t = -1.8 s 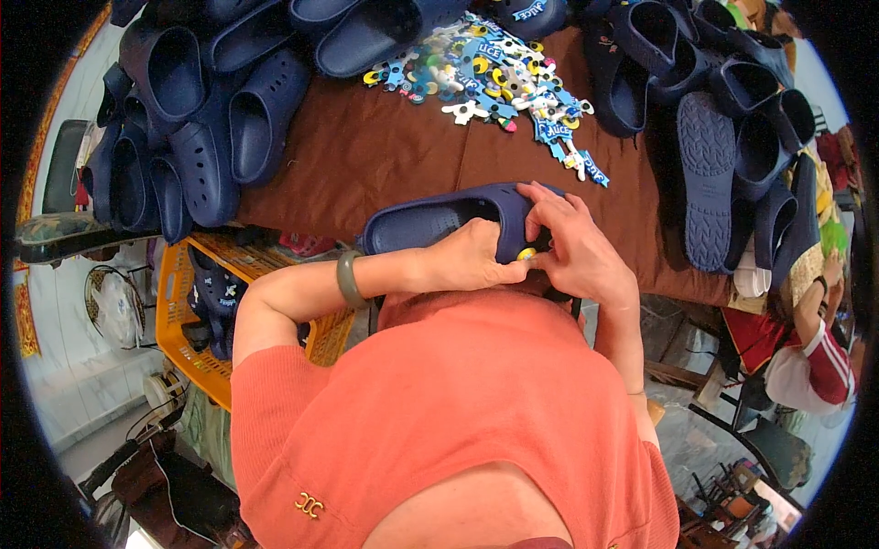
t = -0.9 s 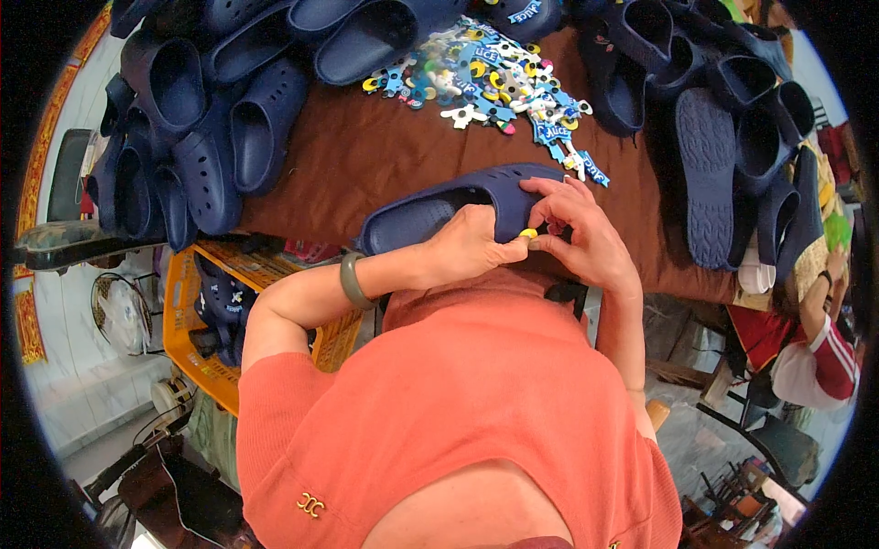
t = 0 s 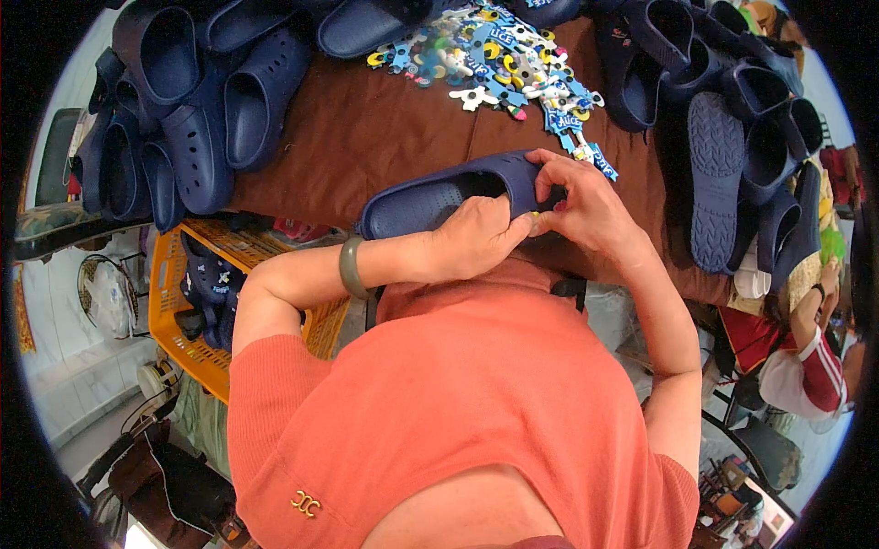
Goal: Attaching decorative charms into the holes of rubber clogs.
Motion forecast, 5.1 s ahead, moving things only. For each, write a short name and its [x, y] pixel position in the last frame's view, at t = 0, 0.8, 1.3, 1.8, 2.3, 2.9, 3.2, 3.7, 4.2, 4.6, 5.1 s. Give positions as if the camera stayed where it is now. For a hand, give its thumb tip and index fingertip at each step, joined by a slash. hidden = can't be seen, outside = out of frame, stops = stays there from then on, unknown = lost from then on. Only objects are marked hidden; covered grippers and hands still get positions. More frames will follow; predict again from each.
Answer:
navy rubber clog: [467, 192] [478, 187] [476, 188] [472, 179] [476, 181] [476, 179] [477, 180] [475, 178] [469, 167] [467, 170] [464, 162]
round yellow charm: [534, 217] [533, 230] [532, 225] hidden hidden hidden [530, 209] [529, 201] [528, 194] [528, 202] [527, 190]
left hand: [521, 237]/[524, 225] [530, 203]/[542, 191] [527, 203]/[531, 198] [529, 199]/[531, 191] [534, 215]/[537, 202] [523, 214]/[533, 189] [527, 217]/[533, 187] [531, 212]/[543, 192] [531, 204]/[535, 187] [523, 213]/[520, 201] [523, 208]/[510, 201]
right hand: [538, 226]/[549, 197] [554, 247]/[545, 226] [542, 238]/[538, 215] [538, 219]/[541, 203] [544, 233]/[545, 209] [536, 223]/[540, 222] [536, 221]/[543, 220] [532, 224]/[549, 215] [535, 212]/[552, 203] [525, 224]/[537, 153] [513, 215]/[528, 140]

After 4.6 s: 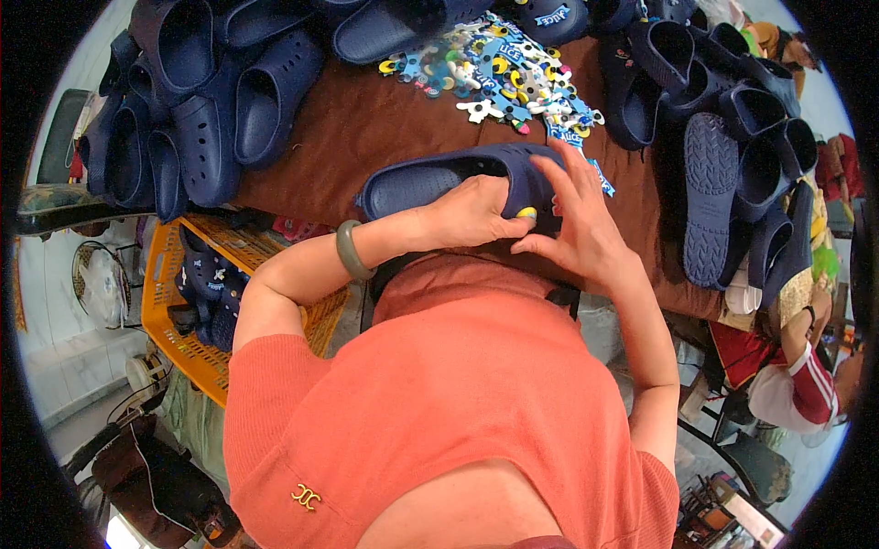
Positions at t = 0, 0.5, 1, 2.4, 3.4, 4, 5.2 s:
navy rubber clog: [470, 178] [468, 171] [480, 180] [488, 203] [482, 208] [480, 214] [480, 217]
round yellow charm: [527, 213] [527, 201] [526, 204] [531, 229] [523, 269] [521, 277] [520, 283]
pink and green charm: hidden hidden hidden [527, 120] [531, 201] [544, 219] [533, 213]
left hand: [522, 222]/[519, 211] [522, 218]/[510, 211] [530, 214]/[542, 190] [518, 172]/[532, 180] [524, 224]/[541, 197] [525, 234]/[544, 204] [510, 235]/[535, 214]
right hand: [524, 233]/[539, 165] [512, 224]/[530, 153] [538, 127]/[540, 116] [533, 128]/[532, 125] [534, 214]/[543, 201] [550, 229]/[552, 219] [537, 218]/[549, 210]

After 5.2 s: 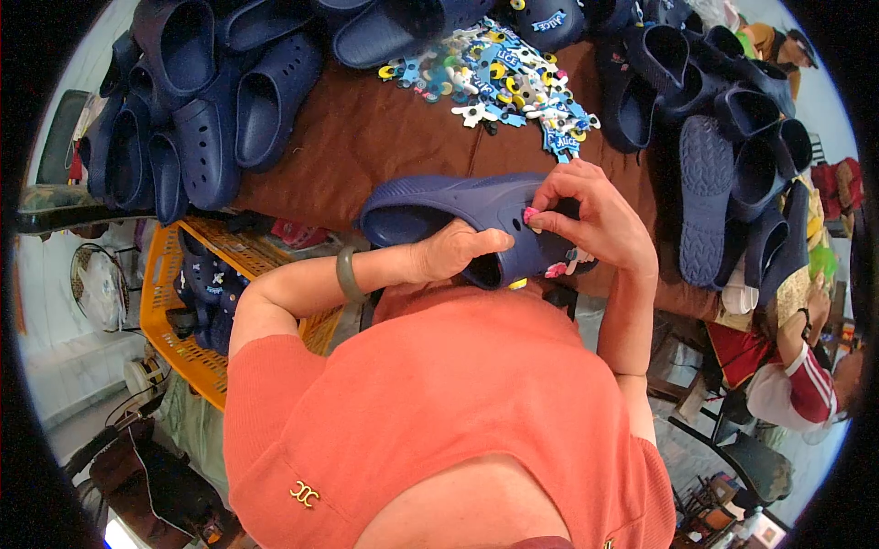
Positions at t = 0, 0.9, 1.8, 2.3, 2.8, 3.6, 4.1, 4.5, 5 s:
navy rubber clog: [478, 220] [480, 213] [479, 224] [489, 222] [487, 219] [488, 212] stops
round yellow charm: [518, 284] [520, 277] [516, 289] [518, 289] [524, 279] [527, 273] stops
pink and green charm: [530, 215] [545, 200] [543, 223] [556, 234] [556, 223] [559, 210] stops
small pale blue charm: hidden hidden hidden hidden hidden hidden hidden [508, 98] [569, 199]
left hand: [508, 237]/[532, 216] [519, 236]/[540, 206] [517, 266]/[540, 211] [521, 274]/[543, 229] [522, 268]/[543, 233] [525, 254]/[549, 219] [522, 242]/[539, 224] [527, 237]/[536, 222] [523, 238]/[537, 210]
right hand: [534, 220]/[546, 212] [546, 207]/[556, 187] [542, 227]/[551, 201] [559, 133]/[562, 135] [530, 106]/[521, 96] [518, 121]/[519, 107] [512, 118]/[513, 102] [516, 107]/[516, 96] [567, 199]/[565, 189]

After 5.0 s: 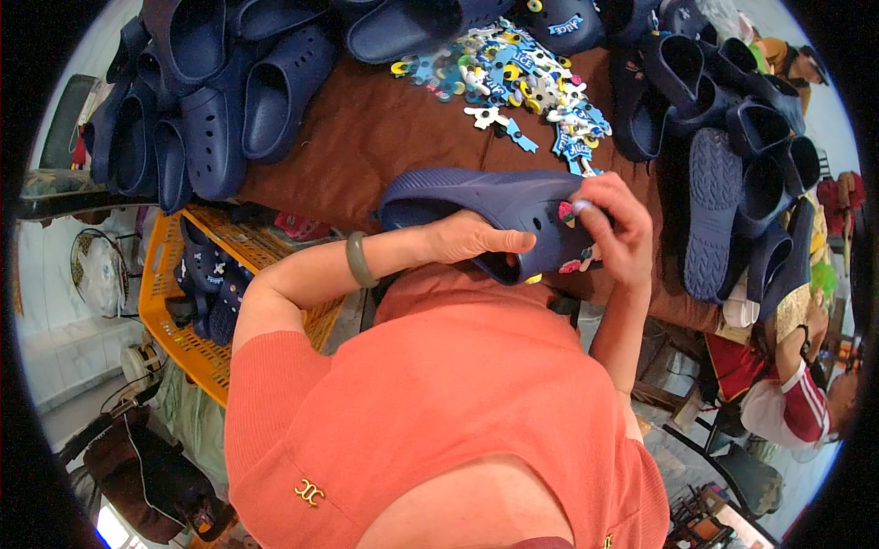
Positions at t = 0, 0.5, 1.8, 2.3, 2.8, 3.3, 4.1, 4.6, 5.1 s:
navy rubber clog: [497, 215] [496, 214] [495, 210] [495, 202] [493, 192] [491, 189] [507, 188] [502, 185] outside
round yellow charm: [533, 279] [533, 280] [533, 278] [539, 250] [544, 229] [543, 229] [531, 214] [519, 206] outside
pink and green charm: [566, 213] hidden hidden hidden hidden hidden hidden hidden outside
small pale blue charm: [580, 207] [540, 227] [534, 219] [534, 177] [529, 163] [527, 161] [524, 157] [517, 154] hidden
left hand: [532, 244]/[545, 216] [529, 246]/[543, 219] [525, 232]/[538, 218] [522, 176]/[537, 191] [520, 156]/[531, 178] [526, 155]/[535, 170] [505, 212]/[491, 197] [441, 156]/[431, 145] [397, 48]/[412, 49]
right hand: [578, 208]/[576, 197] [546, 232]/[548, 216] [536, 218]/[546, 199] [544, 194]/[544, 176] [541, 170]/[535, 165] [536, 173]/[533, 165] [496, 220]/[534, 159] [512, 217]/[551, 166] [699, 248]/[714, 258]

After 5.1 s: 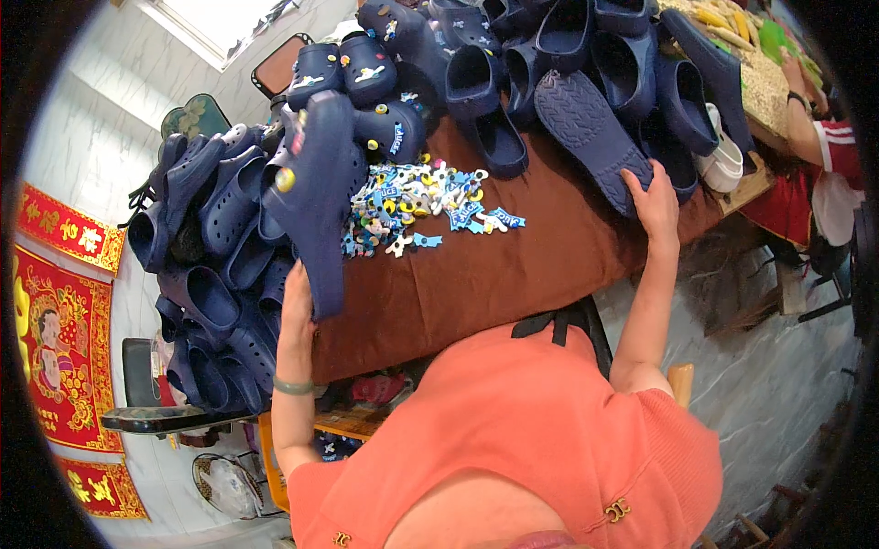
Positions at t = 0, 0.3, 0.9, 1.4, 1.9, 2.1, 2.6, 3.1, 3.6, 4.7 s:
navy rubber clog: [313, 199] [347, 100] [422, 61] hidden hidden hidden hidden hidden hidden hidden
navy rubber clog: [593, 141] [571, 153] [555, 184] [463, 233] [365, 263] [321, 285] [389, 309] [424, 303] [448, 296] [430, 300]
small bright blue charm: hidden hidden [636, 206] [636, 206] [582, 214] [562, 218] [518, 225] [530, 205] [604, 173] hidden
left hand: [311, 256]/[322, 248] [332, 146]/[346, 144] [472, 71]/[475, 77] [447, 244]/[408, 195] [320, 262]/[322, 225] [280, 287]/[277, 253] [346, 314]/[363, 282] [396, 298]/[417, 278] [423, 283]/[431, 259] [390, 293]/[403, 265]
right hand: [626, 174]/[652, 163] [603, 207]/[600, 151] [565, 222]/[552, 177] [459, 307]/[442, 286] [607, 183]/[625, 176] [587, 206]/[603, 191] [534, 220]/[530, 203] [535, 203]/[533, 206] [615, 173]/[613, 171] [495, 224]/[482, 213]

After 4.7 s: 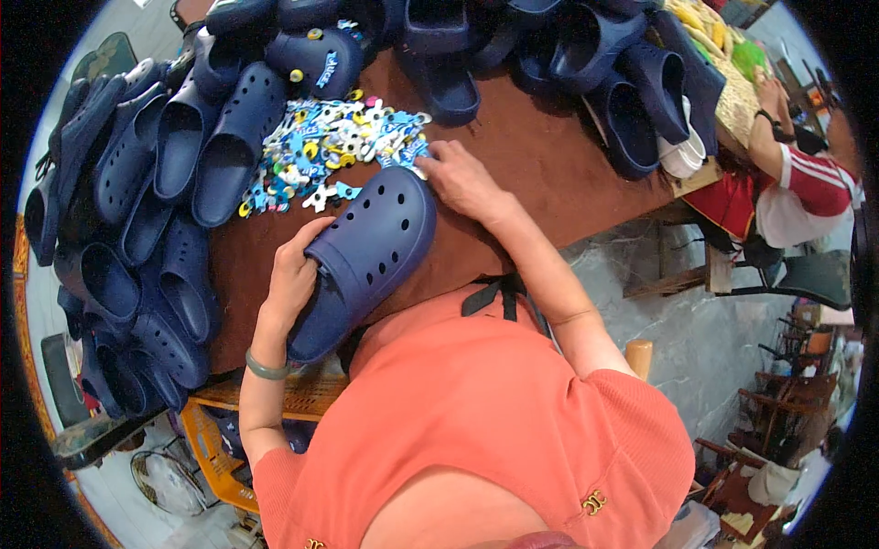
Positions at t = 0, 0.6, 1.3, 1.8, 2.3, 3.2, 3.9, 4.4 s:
navy rubber clog: [361, 258] [372, 246] [377, 236] [374, 244] [377, 241] [363, 254] stops
white figure charm: hidden hidden hidden hidden hidden [458, 160] [407, 177] [408, 174]
left hand: [313, 251]/[330, 216] [324, 233]/[353, 233] [332, 198]/[362, 198] [337, 203]/[364, 200] [367, 178]/[399, 179] [326, 189]/[383, 190] [333, 186]/[381, 186] [335, 186]/[382, 185]
right hand: [437, 171]/[423, 157] [430, 169]/[431, 156] [425, 165]/[422, 154] [440, 162]/[431, 157] [463, 146]/[454, 131] [463, 173]/[457, 159] [436, 187]/[416, 167] [430, 203]/[426, 186]

